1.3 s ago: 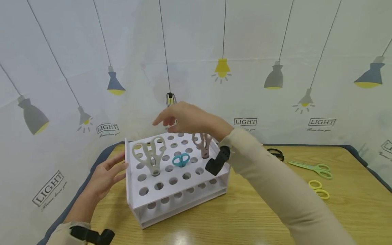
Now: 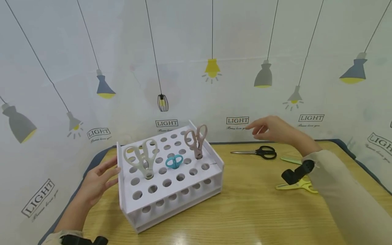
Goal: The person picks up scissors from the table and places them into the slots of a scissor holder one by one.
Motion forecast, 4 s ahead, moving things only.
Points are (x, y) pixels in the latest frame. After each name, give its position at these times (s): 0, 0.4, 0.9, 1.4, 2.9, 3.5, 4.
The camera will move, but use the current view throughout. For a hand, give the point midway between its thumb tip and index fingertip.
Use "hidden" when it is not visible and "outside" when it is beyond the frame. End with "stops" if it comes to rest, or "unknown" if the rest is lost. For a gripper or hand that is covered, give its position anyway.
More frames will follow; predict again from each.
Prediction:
right hand: (248, 133) (267, 145) (291, 162) (302, 172) (303, 181) (306, 183) unknown

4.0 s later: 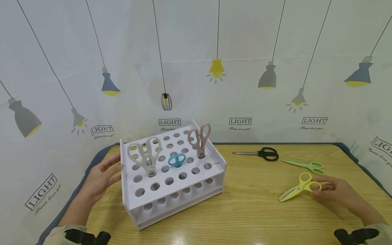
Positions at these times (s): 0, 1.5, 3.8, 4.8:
yellow scissors: hidden (283, 174) (211, 149) (208, 159)

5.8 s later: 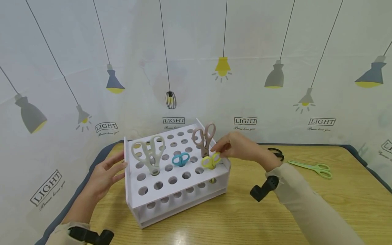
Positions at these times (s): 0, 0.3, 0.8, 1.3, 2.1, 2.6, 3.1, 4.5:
right hand: (216, 153) (220, 148) (241, 145) (272, 147) (305, 164) (315, 168) (322, 168) (320, 171)

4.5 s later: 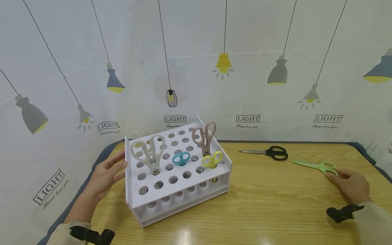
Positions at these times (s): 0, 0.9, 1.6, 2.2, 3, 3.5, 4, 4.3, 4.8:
light green scissors: (318, 167) (321, 167) (318, 162) (315, 158) (292, 150) (271, 154) (247, 162) (224, 164) (193, 159)

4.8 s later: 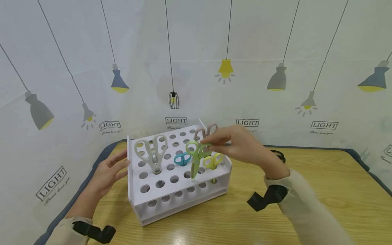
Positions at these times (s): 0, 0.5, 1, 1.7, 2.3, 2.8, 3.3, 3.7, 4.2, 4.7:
light green scissors: (197, 157) (191, 157) (189, 164) (187, 171) stops
right hand: (206, 147) (199, 146) (196, 154) (193, 162) (192, 164) (195, 160) (214, 147) (239, 139) (261, 140) (276, 150)

